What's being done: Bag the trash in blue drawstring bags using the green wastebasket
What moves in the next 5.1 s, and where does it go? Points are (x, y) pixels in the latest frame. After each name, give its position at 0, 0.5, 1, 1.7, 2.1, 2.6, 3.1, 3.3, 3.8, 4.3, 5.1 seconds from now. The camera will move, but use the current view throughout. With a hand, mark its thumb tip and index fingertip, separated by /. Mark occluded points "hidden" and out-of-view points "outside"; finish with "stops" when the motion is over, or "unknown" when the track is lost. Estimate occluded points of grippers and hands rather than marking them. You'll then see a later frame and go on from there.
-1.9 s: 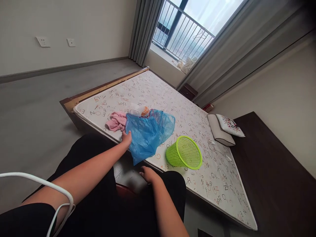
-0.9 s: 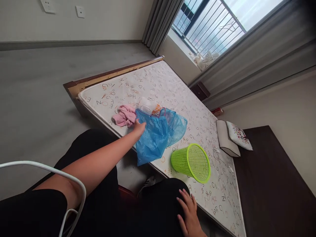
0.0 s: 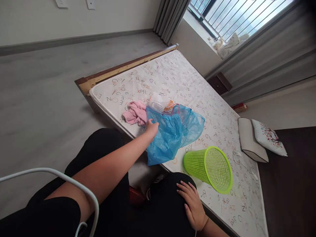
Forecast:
left hand: (159, 124)/(154, 119) (162, 125)/(159, 122) (163, 126)/(161, 124) (163, 127)/(162, 124) (164, 127)/(162, 125) (164, 127)/(163, 125) (164, 127)/(163, 126) (164, 127)/(163, 126) (164, 128)/(163, 125) (165, 128)/(163, 126) (165, 131)/(162, 121)

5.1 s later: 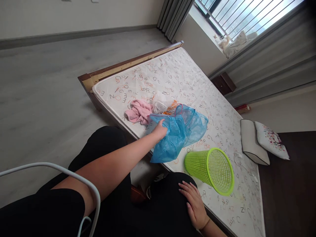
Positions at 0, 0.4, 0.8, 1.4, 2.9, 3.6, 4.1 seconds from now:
empty blue drawstring bag: (167, 139) (169, 141) (172, 146) (170, 172) (174, 169) (236, 193) outside
left hand: (168, 131)/(165, 120) (172, 125)/(173, 132) (182, 133)/(177, 139) (183, 162)/(177, 163) (171, 141)/(173, 141) (239, 141)/(239, 141) (299, 196)/(294, 194)
right hand: (186, 204)/(179, 191) (186, 204)/(179, 191) (190, 208)/(183, 194) (200, 169)/(187, 166) (205, 178)/(203, 177) (300, 226)/(302, 214) outside

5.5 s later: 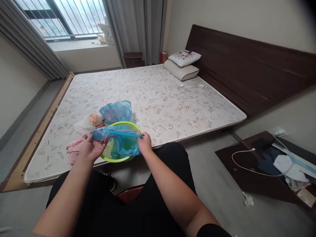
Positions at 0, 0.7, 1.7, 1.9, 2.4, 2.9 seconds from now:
empty blue drawstring bag: (118, 140) hidden (113, 144) (115, 143) (114, 146) (115, 148)
green mesh wastebasket: (120, 142) (120, 142) (120, 142) (120, 142) (120, 147) (121, 149)

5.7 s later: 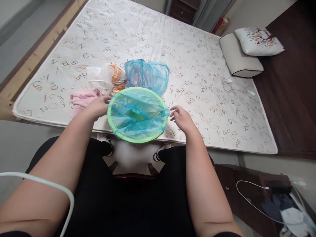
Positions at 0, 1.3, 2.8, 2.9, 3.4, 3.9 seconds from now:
empty blue drawstring bag: (139, 115) (158, 128) stops
green mesh wastebasket: (138, 115) (158, 128) stops
left hand: (119, 105)/(117, 100) (141, 117)/(144, 105) (138, 115)/(140, 104) stops
right hand: (173, 112)/(170, 111) (145, 130)/(143, 131) (147, 129)/(147, 132) (146, 130)/(146, 133) (147, 132)/(147, 137) (146, 130)/(147, 134)

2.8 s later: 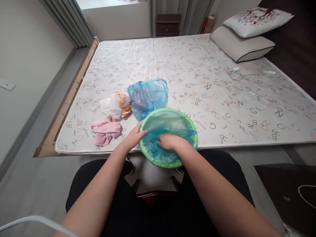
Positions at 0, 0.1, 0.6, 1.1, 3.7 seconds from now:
white and orange plastic bag: (116, 106) (116, 106) (116, 106) (116, 106) (140, 42)

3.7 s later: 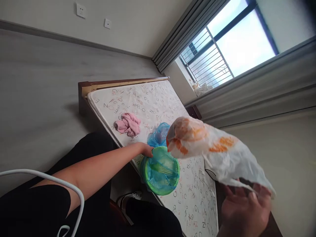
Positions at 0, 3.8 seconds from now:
right hand: (246, 190)/(263, 177) (172, 184)/(169, 180)

